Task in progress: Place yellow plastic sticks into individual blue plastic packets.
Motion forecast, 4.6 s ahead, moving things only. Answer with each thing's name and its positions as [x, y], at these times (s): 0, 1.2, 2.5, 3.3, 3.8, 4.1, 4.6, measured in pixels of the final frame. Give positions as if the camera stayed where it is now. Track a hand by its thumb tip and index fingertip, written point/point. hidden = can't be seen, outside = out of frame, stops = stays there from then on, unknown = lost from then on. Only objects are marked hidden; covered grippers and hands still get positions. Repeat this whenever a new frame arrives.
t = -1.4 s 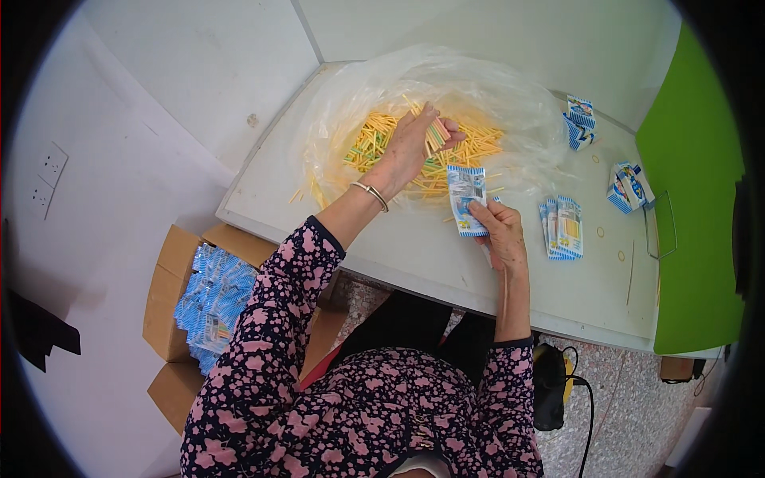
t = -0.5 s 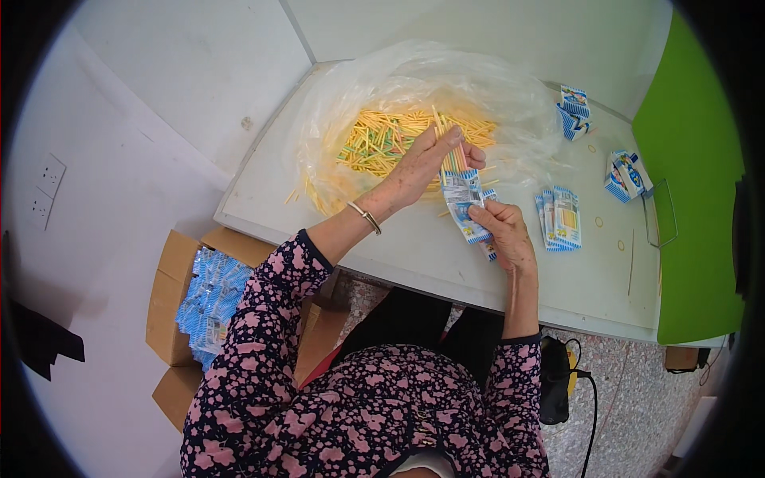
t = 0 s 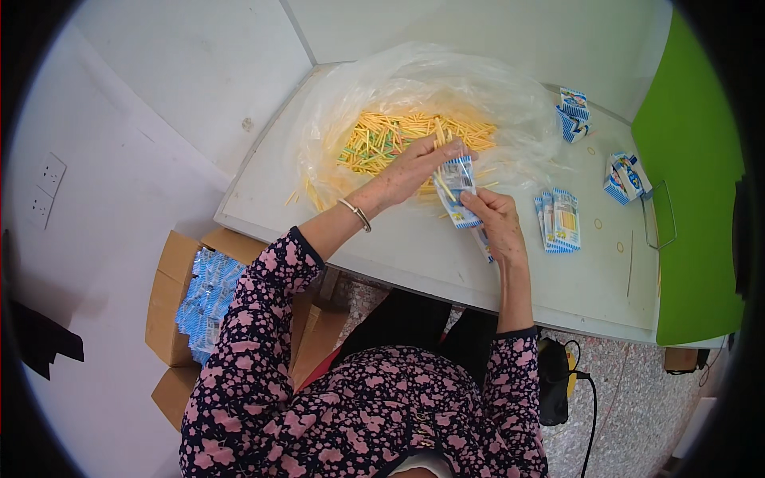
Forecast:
blue plastic packet: [458, 191] [472, 170] [558, 217] stops
blue plastic packet: hidden [488, 230] [488, 230] [502, 206] [457, 228] [449, 225] [444, 223]
bunch of yellow plastic sticks: [448, 167] [471, 181] hidden hidden hidden hidden hidden
few loose yellow sticks: hidden [431, 255] hidden [471, 186] hidden hidden hidden
left hand: [460, 145]/[467, 154] [472, 155]/[475, 137] [424, 258]/[440, 246] [480, 200]/[476, 177] [453, 208]/[454, 199] [445, 198]/[445, 191] [419, 140]/[419, 132]
right hand: [464, 194]/[457, 199] [472, 172]/[466, 170] [559, 216]/[573, 206] [508, 217]/[513, 211] [469, 221]/[472, 229] [459, 220]/[464, 233] [458, 221]/[467, 236]

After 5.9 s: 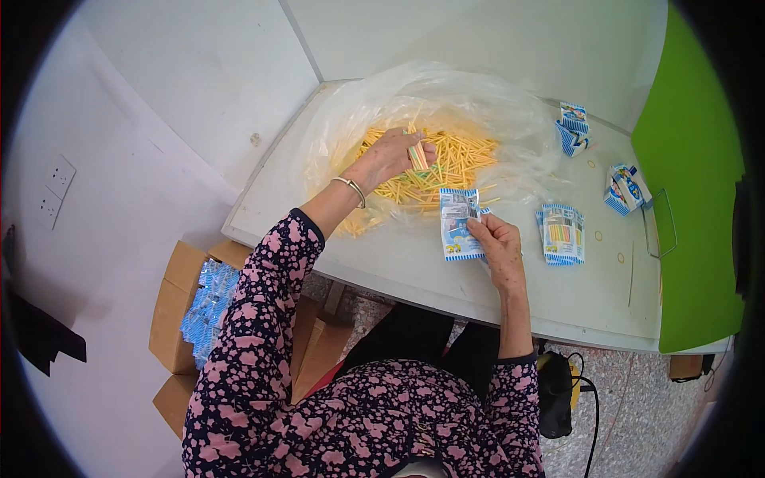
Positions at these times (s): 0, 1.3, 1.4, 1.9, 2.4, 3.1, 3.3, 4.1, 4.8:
blue plastic packet: [461, 223] [464, 233] [464, 233] [463, 228] [469, 209] [474, 212] [483, 215] [562, 232] [562, 232]
blue plastic packet: hidden hidden hidden hidden hidden hidden hidden [481, 238] [475, 220]
bunch of yellow plastic sticks: [416, 152] [453, 177] [453, 179] [462, 225] [467, 219] [475, 219] [482, 223] hidden hidden
left hand: [421, 133]/[418, 136] [461, 163]/[464, 175] [461, 167]/[464, 178] [462, 176]/[472, 183] [469, 193]/[477, 173] [471, 203]/[485, 164] [476, 206]/[491, 169] [472, 197]/[477, 169] [479, 209]/[474, 208]
right hand: [471, 221]/[469, 234] [471, 225]/[468, 238] [472, 225]/[470, 239] [472, 221]/[465, 227] [479, 213]/[469, 207] [473, 223]/[467, 219] [479, 225]/[471, 223] [498, 241]/[511, 230] [492, 224]/[501, 210]

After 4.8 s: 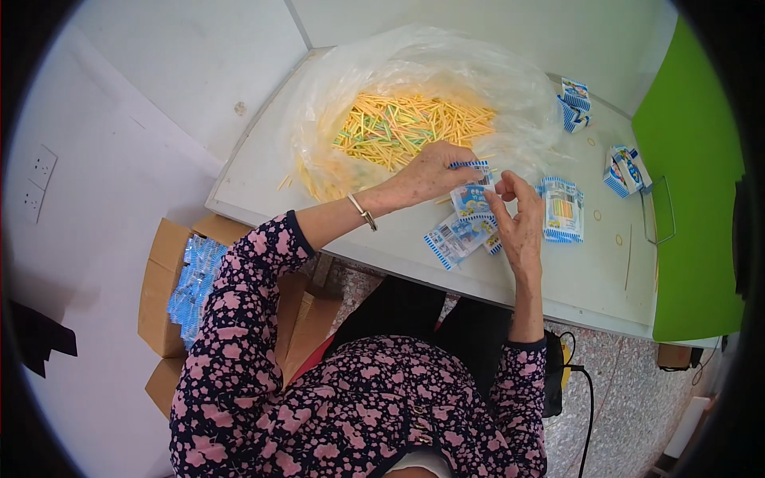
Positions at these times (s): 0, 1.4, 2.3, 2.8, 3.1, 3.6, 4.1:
blue plastic packet: [473, 191] [490, 200] [482, 181] [470, 196] [468, 194] [469, 199] [471, 190]
left hand: [478, 180]/[472, 179] [484, 169]/[480, 173] [465, 165]/[468, 160] [484, 160]/[480, 137] [476, 160]/[478, 147] [476, 148]/[475, 138] [441, 98]/[444, 107]
right hand: [492, 196]/[501, 182] [497, 200]/[492, 200] [487, 184]/[485, 187] [477, 195]/[484, 193] [474, 195]/[483, 195] [474, 194]/[482, 193] [478, 191]/[477, 185]

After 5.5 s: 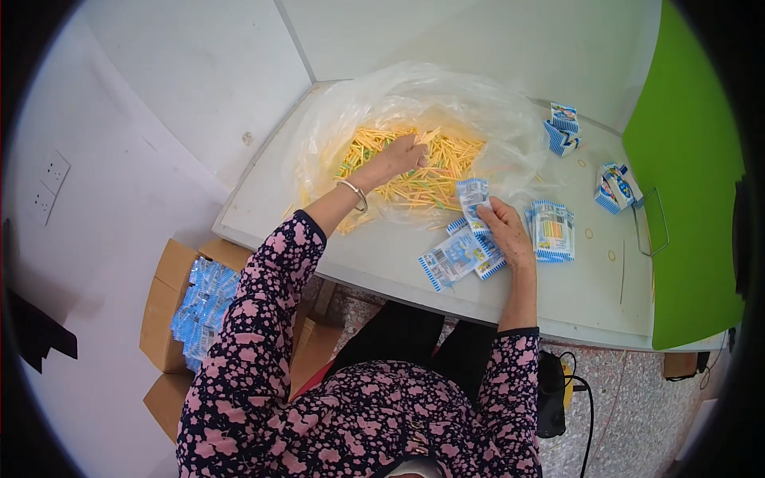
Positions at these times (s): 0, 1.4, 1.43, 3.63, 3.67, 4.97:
blue plastic packet: [477, 206] [465, 180] [464, 184] [461, 185] [462, 184] [562, 223]
bunch of yellow plastic sticks: [424, 141] [418, 137] [420, 137] [463, 193] [463, 193] hidden
left hand: [424, 150]/[417, 152] [430, 133]/[438, 142] [430, 128]/[439, 138] [461, 157]/[464, 147] [460, 154]/[464, 143] [454, 255]/[461, 227]
right hand: [476, 210]/[472, 214] [476, 182]/[471, 178] [475, 187]/[469, 184] [475, 187]/[464, 184] [477, 186]/[466, 181] [561, 227]/[557, 225]

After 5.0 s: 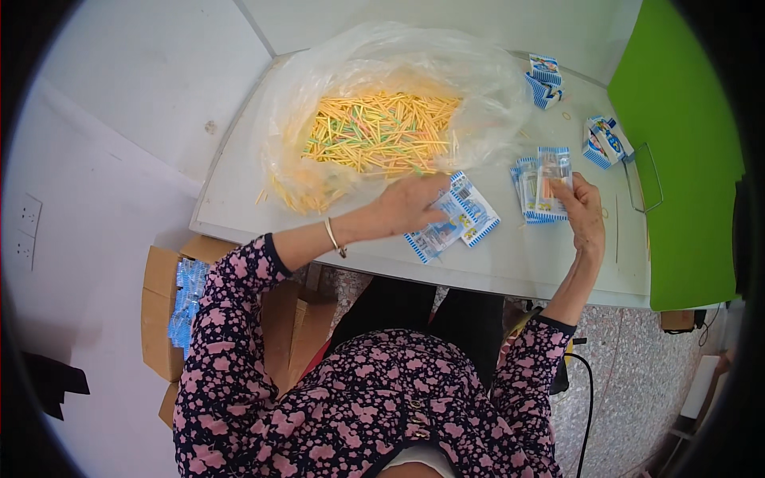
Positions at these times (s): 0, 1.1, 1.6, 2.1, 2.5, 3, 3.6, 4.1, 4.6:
blue plastic packet: [440, 227] [426, 192] [444, 187] [431, 210] [431, 214] stops
left hand: [440, 221]/[444, 192] [428, 167]/[428, 162] [432, 177]/[429, 175] [423, 185]/[423, 180] [418, 147]/[435, 126] [409, 153]/[433, 136] [387, 133]/[387, 125] [385, 157]/[387, 129] [390, 145]/[407, 116]
right hand: [552, 186]/[548, 183] [455, 178]/[470, 158] [472, 176]/[480, 165] [439, 198]/[444, 204] [440, 206]/[446, 209] stops

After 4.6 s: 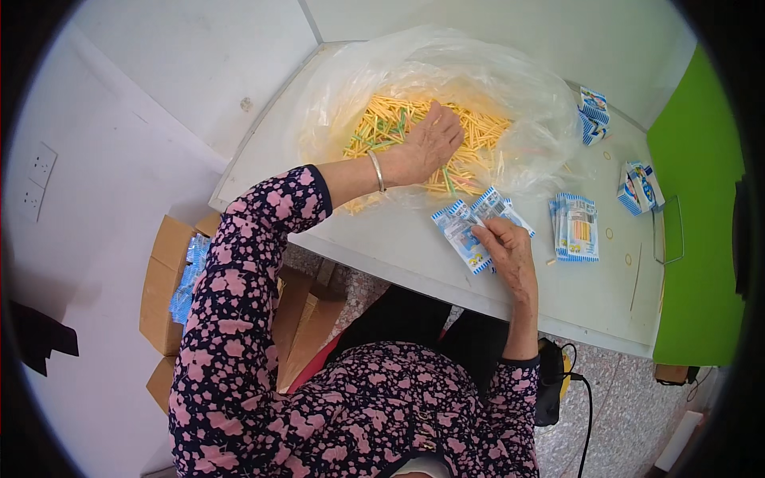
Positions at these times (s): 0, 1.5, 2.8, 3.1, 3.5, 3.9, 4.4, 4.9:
blue plastic packet: [466, 237] [491, 180] [486, 199] [482, 203] [483, 188] [468, 161] [469, 160] [515, 174]
bunch of yellow plastic sticks: hidden [440, 100] [476, 130] [478, 133] [475, 138] [467, 167] [465, 171] [513, 184]
left hand: [431, 155]/[452, 128] [456, 110]/[461, 119] [491, 143]/[504, 168] [493, 143]/[504, 169] [482, 144]/[495, 164] [460, 148]/[466, 121] [474, 142]/[483, 126] [430, 167]/[442, 158]
right hand: [476, 230]/[479, 230] [501, 179]/[493, 186] [494, 198]/[482, 197] [488, 200]/[476, 199] [490, 188]/[479, 184] [479, 161]/[469, 154] [473, 166]/[463, 160] [518, 182]/[508, 175]

